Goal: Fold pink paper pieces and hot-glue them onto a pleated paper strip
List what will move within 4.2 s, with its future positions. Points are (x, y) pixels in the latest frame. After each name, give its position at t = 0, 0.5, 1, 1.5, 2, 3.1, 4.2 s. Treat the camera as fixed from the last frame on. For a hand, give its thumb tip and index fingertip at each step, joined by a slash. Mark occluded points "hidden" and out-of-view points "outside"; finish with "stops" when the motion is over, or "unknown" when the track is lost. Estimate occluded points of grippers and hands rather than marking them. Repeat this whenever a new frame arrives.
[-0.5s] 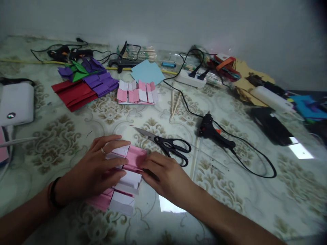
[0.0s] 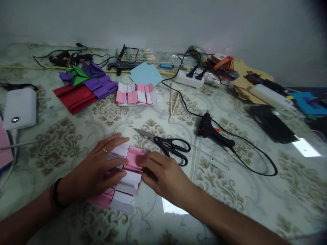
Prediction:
pink and white pleated paper strip: (117, 177) (130, 184) (129, 184) (129, 185) (129, 185) (130, 185) (128, 188)
left hand: (120, 169)/(125, 166) (123, 181)/(131, 169) (122, 179)/(131, 170) (122, 177)/(129, 170) (123, 177)/(130, 170) (124, 180)/(131, 169) (123, 184)/(131, 172)
right hand: (141, 171)/(139, 168) (144, 165)/(142, 163) (145, 166)/(142, 164) (145, 166)/(142, 164) (144, 167)/(139, 164) (145, 165)/(141, 167) (141, 169)/(139, 170)

